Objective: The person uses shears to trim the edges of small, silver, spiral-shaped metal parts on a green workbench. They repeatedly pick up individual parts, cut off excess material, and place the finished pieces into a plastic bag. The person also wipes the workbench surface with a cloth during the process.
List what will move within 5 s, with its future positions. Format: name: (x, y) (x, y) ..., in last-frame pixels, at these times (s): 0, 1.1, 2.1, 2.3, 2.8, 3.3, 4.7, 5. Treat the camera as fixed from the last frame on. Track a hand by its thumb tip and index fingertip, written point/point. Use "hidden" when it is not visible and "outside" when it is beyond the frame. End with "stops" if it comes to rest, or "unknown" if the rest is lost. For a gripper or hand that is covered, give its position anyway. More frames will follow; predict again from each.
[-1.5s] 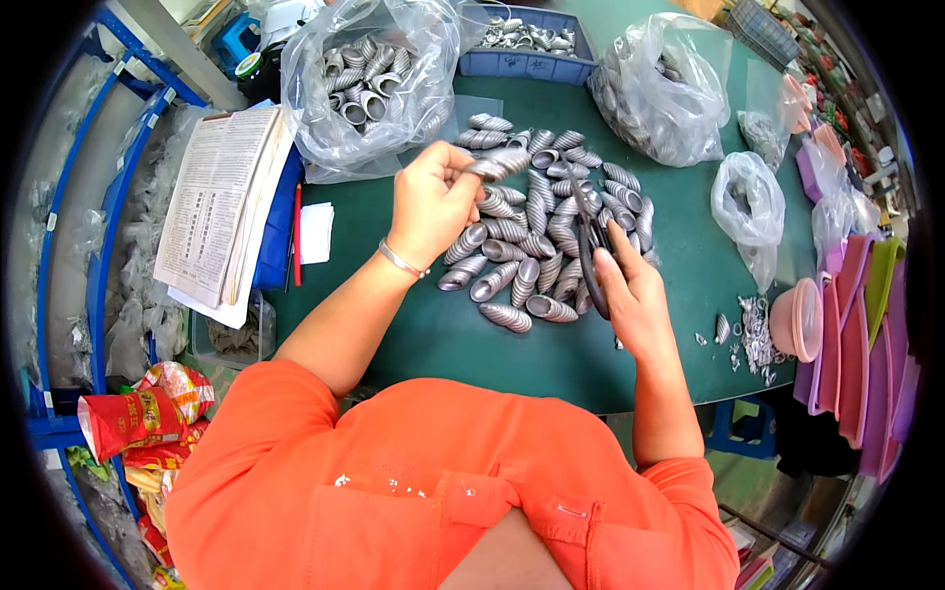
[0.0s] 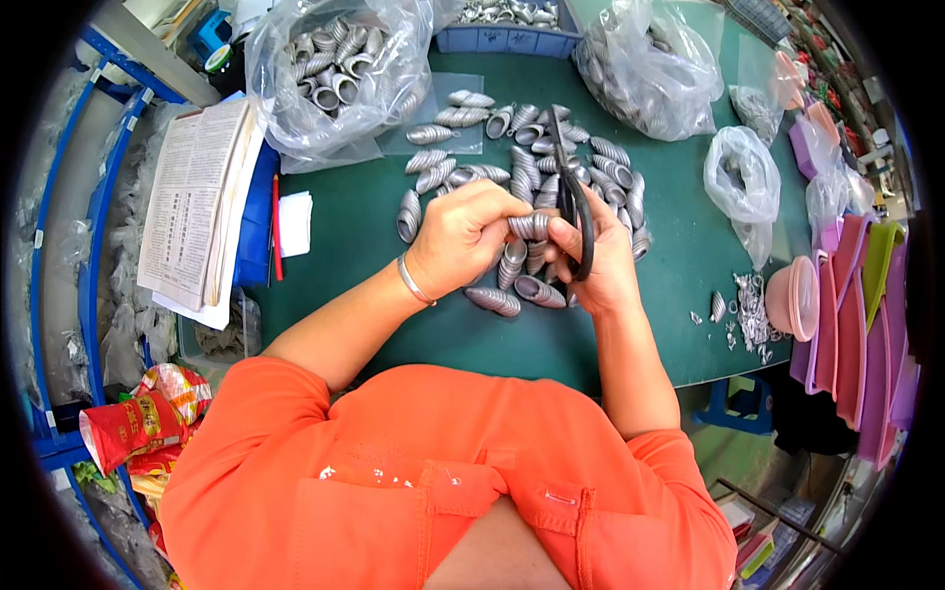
black-handled shears: (571, 199) (566, 264) (534, 213) (637, 211) (562, 236) (574, 243) (594, 228) (640, 217)
silver spiral metal part: hidden (471, 194) (492, 171) (484, 168) (492, 191) (495, 197) hidden hidden
left hand: (500, 207)/(521, 205) (473, 213)/(451, 199) (495, 181)/(485, 182) (483, 186)/(469, 178) (482, 196)/(486, 183) (479, 193)/(462, 188) (464, 150)/(469, 169) (459, 145)/(457, 142)
right hand: (549, 222)/(567, 182) (556, 287)/(573, 231) (562, 238)/(574, 182) (584, 224)/(607, 169) (560, 265)/(572, 218) (567, 269)/(582, 220) (585, 241)/(610, 190) (627, 243)/(647, 207)

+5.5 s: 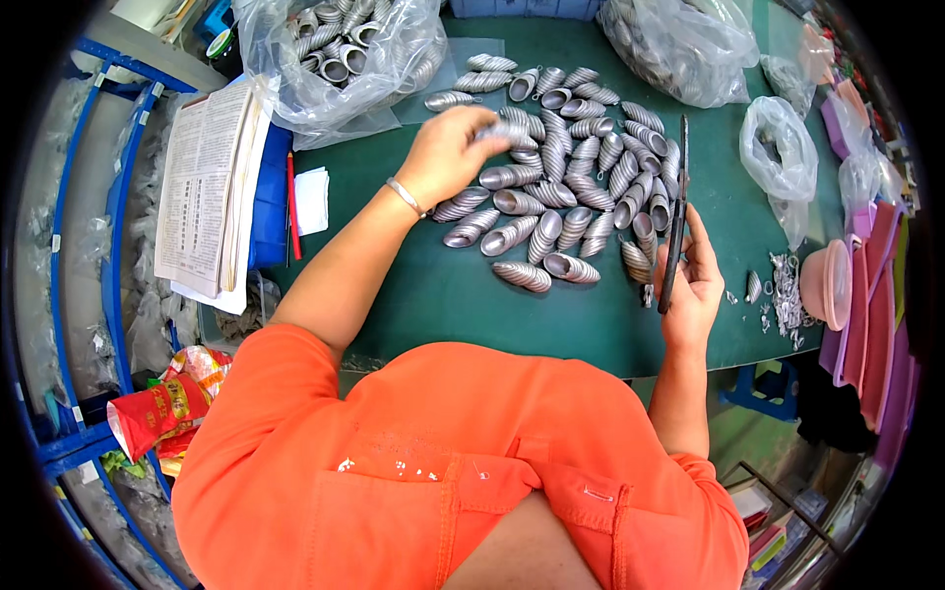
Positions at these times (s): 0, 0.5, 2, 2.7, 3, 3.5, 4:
black-handled shears: (678, 221) (669, 229) (634, 219) (610, 228) (605, 223) (676, 214) (603, 206)
silver spiral metal part: hidden hidden (529, 160) (536, 168) (530, 161) (532, 130) (533, 160)
left hand: (500, 146)/(493, 119) (547, 258)/(546, 231) (509, 145)/(504, 156) (516, 177)/(513, 166) (519, 159)/(508, 165) (511, 112)/(509, 136) (533, 147)/(529, 147)
right hand: (662, 246)/(689, 205) (657, 255)/(682, 213) (620, 245)/(654, 182) (607, 251)/(621, 202) (601, 249)/(620, 192) (622, 222)/(663, 152) (592, 232)/(617, 176)

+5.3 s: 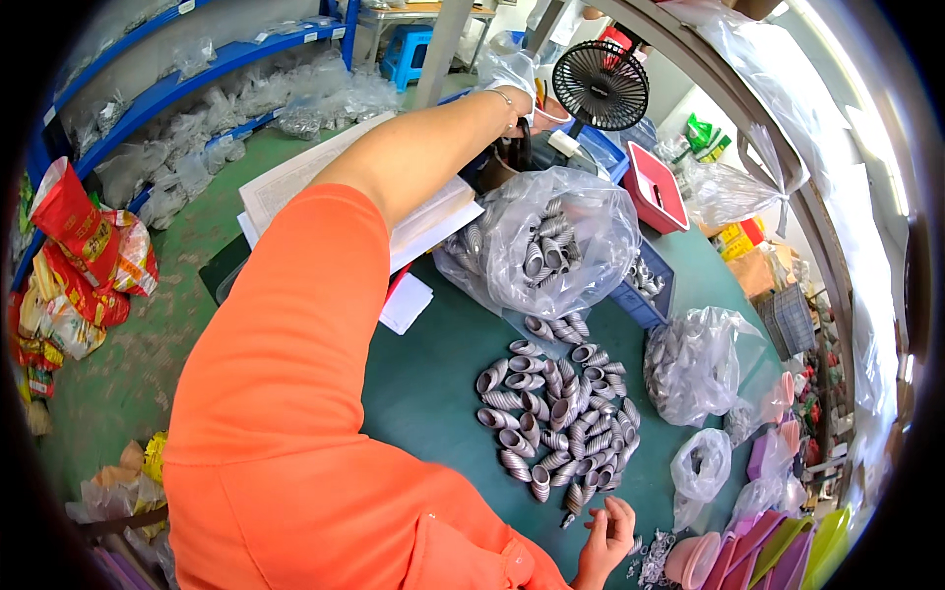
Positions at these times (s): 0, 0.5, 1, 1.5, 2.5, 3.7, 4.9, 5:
short silver metal ring piece: hidden hidden hidden hidden (638, 490) (643, 536) (639, 517) (639, 517)
silver spiral metal part: hidden hidden hidden hidden (567, 459) (536, 434) hidden hidden
left hand: (536, 109)/(527, 105) (512, 94)/(511, 98) (517, 96)/(516, 87) (514, 100)/(492, 95) (574, 324)/(599, 302) (516, 431)/(534, 416) (495, 465)/(539, 443) (499, 460)/(537, 440)
right hand: (600, 513)/(606, 500) (595, 515)/(602, 505) (595, 515)/(600, 506) (591, 518)/(596, 509) (613, 496)/(634, 486) (629, 534)/(649, 533) (542, 471)/(561, 448) (557, 463)/(571, 444)

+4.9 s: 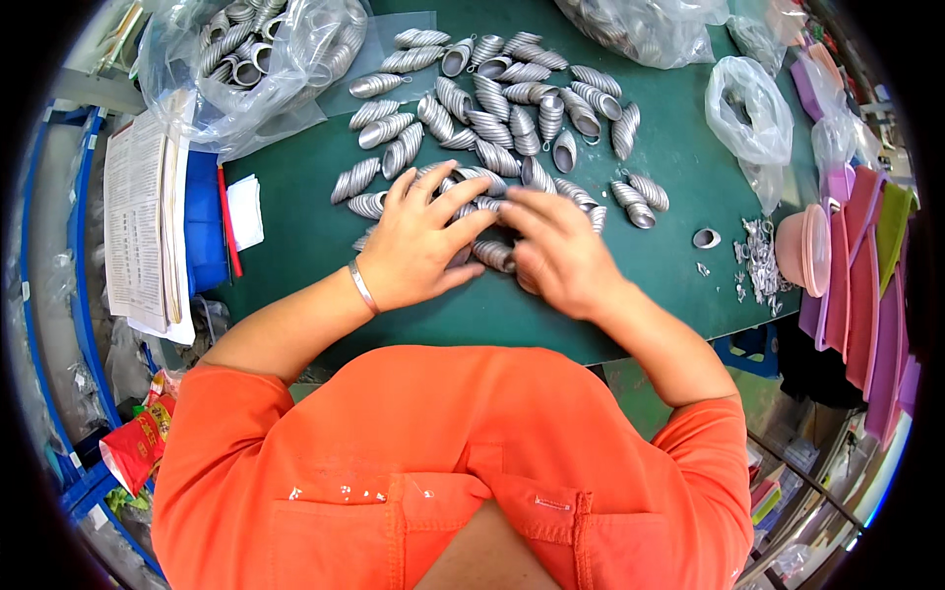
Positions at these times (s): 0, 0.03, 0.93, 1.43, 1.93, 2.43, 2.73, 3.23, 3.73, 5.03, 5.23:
silver spiral metal part: hidden hidden (507, 208) (518, 253) (250, 55) hidden hidden hidden hidden hidden hidden
silver spiral metal part: hidden hidden hidden (544, 179) (544, 179) (553, 174) (691, 167) hidden hidden hidden hidden
left hand: (471, 268)/(492, 210) (470, 259)/(487, 207) (499, 225)/(501, 184) (513, 276)/(510, 220) (275, 38)/(273, 15) (499, 229)/(499, 179) (482, 213)/(470, 194) (472, 231)/(489, 223) (452, 213)/(453, 203) (507, 274)/(498, 215) (504, 273)/(512, 212)
right hand: (523, 241)/(522, 196) (536, 218)/(533, 181) (537, 225)/(531, 192) (533, 263)/(540, 226) (604, 225)/(606, 216) (555, 191)/(567, 167) (624, 172)/(655, 132) (508, 138)/(513, 124) (473, 153)/(479, 130) (520, 221)/(520, 195) (537, 219)/(523, 208)

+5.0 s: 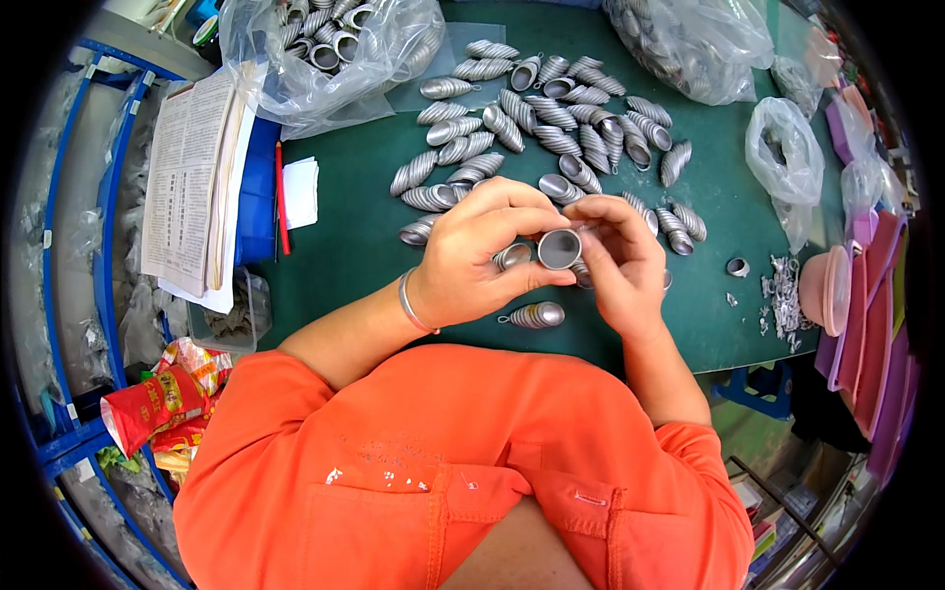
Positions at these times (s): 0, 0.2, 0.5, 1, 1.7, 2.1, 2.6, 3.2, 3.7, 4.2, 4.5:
silver spiral metal part: (558, 248) (567, 250) (563, 228) (555, 223) outside hidden hidden hidden hidden hidden hidden
handful of silver spiral metal parts: hidden hidden hidden hidden hidden (539, 222) (526, 228) (526, 219) (518, 240) (532, 204) (578, 94)
left hand: (564, 281)/(564, 223) (561, 279)/(575, 223) (545, 240)/(552, 205) (557, 246)/(551, 189) (518, 231)/(519, 191) (519, 284)/(540, 186) (492, 283)/(522, 217) (510, 222)/(510, 197) (486, 275)/(498, 208) (510, 173)/(515, 144) (553, 93)/(542, 17)
right hand: (578, 234)/(580, 210) (594, 234)/(581, 222) (588, 244)/(599, 226) (591, 245)/(592, 231) (764, 22)/(763, 13) (559, 286)/(564, 199) (560, 292)/(544, 233) (542, 249)/(558, 202) (556, 300)/(550, 228) (537, 196)/(533, 160) (562, 143)/(604, 36)

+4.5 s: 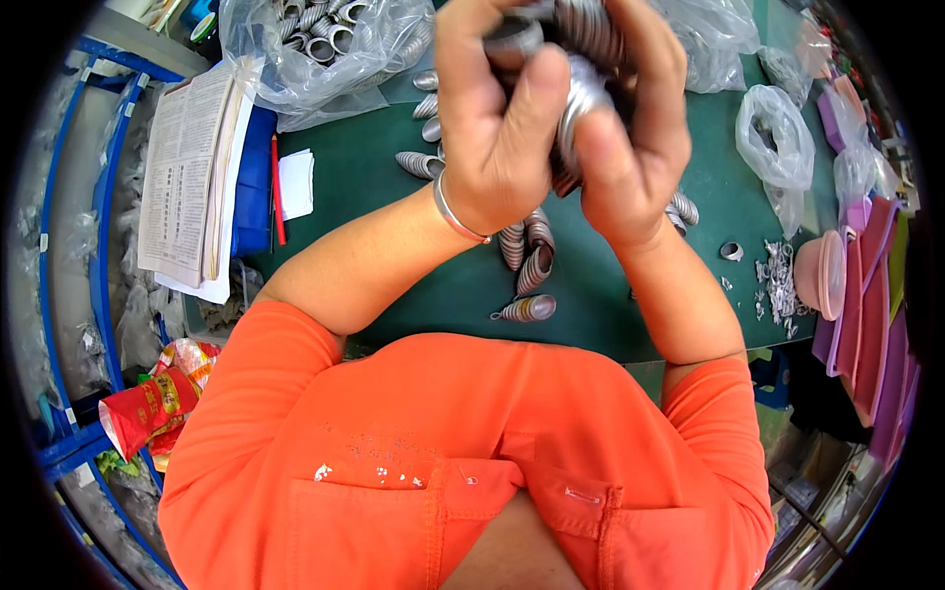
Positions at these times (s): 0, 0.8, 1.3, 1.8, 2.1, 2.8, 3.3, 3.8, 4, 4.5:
spiral metal part with gold band and wire loop: (529, 308) (503, 266) hidden hidden hidden hidden hidden hidden hidden hidden
handful of silver spiral metal parts: (569, 74) (498, 222) (522, 163) (519, 216) (519, 238) (534, 176) (527, 197) hidden hidden hidden
left hand: (545, 73)/(534, 5) (485, 290)/(497, 193) (513, 155)/(517, 134) (514, 265)/(528, 198) (506, 249)/(518, 219) (526, 210)/(524, 153) (513, 235)/(509, 216) (506, 217)/(510, 194) (511, 246)/(512, 216) (446, 335)/(475, 297)
right hand: (554, 119)/(592, 21) (519, 257)/(515, 223) (525, 173)/(527, 141) (546, 276)/(544, 212) (526, 282)/(522, 238) (555, 177)/(561, 138) (542, 237)/(526, 196) (539, 143)/(531, 124) (532, 150)/(532, 128) (556, 143)/(552, 112)

